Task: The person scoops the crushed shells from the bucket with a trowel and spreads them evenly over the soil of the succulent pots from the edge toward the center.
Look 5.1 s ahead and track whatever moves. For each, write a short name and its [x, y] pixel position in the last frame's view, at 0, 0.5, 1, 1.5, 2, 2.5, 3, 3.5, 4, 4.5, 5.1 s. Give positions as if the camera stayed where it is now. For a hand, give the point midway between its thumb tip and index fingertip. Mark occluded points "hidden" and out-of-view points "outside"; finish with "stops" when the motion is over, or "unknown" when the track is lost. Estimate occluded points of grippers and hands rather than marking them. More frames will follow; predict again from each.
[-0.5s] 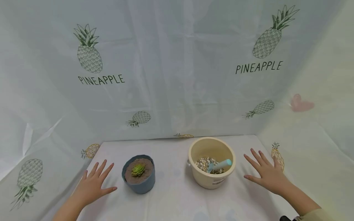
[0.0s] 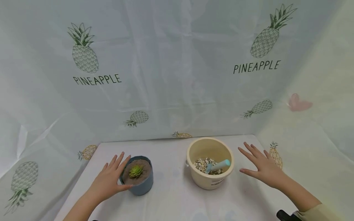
light blue trowel: [215, 166] [215, 166] [215, 166] [216, 167] [215, 165] [216, 161] [216, 156] [218, 155] [212, 156] [209, 161] [214, 162]
left hand: [131, 174] [167, 172] [190, 165] [196, 159] stops
right hand: [243, 161] [232, 160] [225, 161] [224, 163] [224, 165] [224, 159] [226, 153] [224, 151] [218, 156] [217, 161] [223, 159]

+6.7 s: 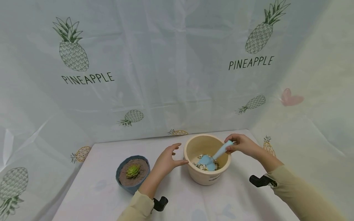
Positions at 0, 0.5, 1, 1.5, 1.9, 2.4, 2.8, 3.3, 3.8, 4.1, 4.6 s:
light blue trowel: [215, 157] [216, 156] [216, 153] [204, 146] [185, 150] [164, 156] [152, 161] [141, 166] [137, 166] stops
left hand: [186, 154] [172, 155] [150, 159] [134, 166] [122, 170] [119, 177] [120, 179] [120, 179] [120, 180] [120, 180] [123, 180]
right hand: [228, 148] [232, 147] [235, 145] [222, 138] [202, 141] [181, 147] [168, 152] [155, 157] [147, 159] stops

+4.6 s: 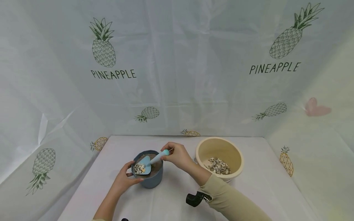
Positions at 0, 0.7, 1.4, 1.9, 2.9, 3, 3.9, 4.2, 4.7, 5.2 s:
light blue trowel: [152, 161] [156, 164] [153, 160] [154, 161] [154, 159] [154, 159] [152, 158] [154, 159] [156, 163] [175, 161]
left hand: [137, 173] [142, 173] [138, 170] [139, 170] [140, 171] [140, 171] [139, 170] [139, 169] [139, 162] [159, 164]
right hand: [161, 157] [166, 160] [162, 156] [164, 157] [165, 155] [165, 155] [161, 155] [162, 158] [168, 165] [191, 163]

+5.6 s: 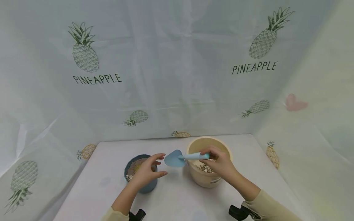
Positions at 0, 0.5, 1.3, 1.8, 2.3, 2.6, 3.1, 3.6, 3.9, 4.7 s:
light blue trowel: [185, 157] [204, 152] [216, 154] [210, 151] [211, 153] [214, 156] [214, 161] [212, 161] [213, 161] [217, 157]
left hand: [167, 165] [188, 166] [195, 166] stops
right hand: [202, 161] [223, 157] [228, 156] [220, 151] [222, 154] [224, 155] [222, 157] [219, 155] [222, 153] [231, 147]

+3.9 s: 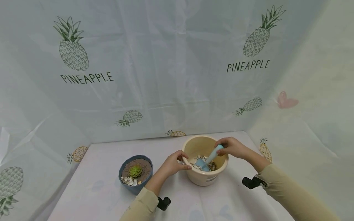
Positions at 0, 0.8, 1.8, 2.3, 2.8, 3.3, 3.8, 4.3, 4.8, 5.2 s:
light blue trowel: [209, 160] [213, 155] [216, 150] [212, 146] [201, 151] [179, 160] [159, 162] [154, 163] [156, 166] [157, 167]
left hand: [191, 165] [191, 165] [184, 163] [167, 163] [145, 173] [128, 180] [126, 178] [125, 176] [128, 176] [130, 178]
right hand: [218, 152] [226, 146] [231, 140] [232, 140] [220, 145] [197, 156] [176, 158] [171, 161] [173, 164] [172, 166]

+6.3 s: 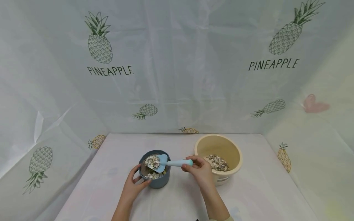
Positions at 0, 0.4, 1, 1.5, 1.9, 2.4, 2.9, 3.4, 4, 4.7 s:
light blue trowel: [169, 163] [164, 165] [160, 162] [157, 163] [156, 163] [156, 163] [153, 157] [154, 153] [156, 151] [159, 148]
right hand: [185, 164] [180, 165] [172, 158] [166, 159] [165, 159] [163, 156] [156, 148] [157, 145] [160, 142] [164, 140]

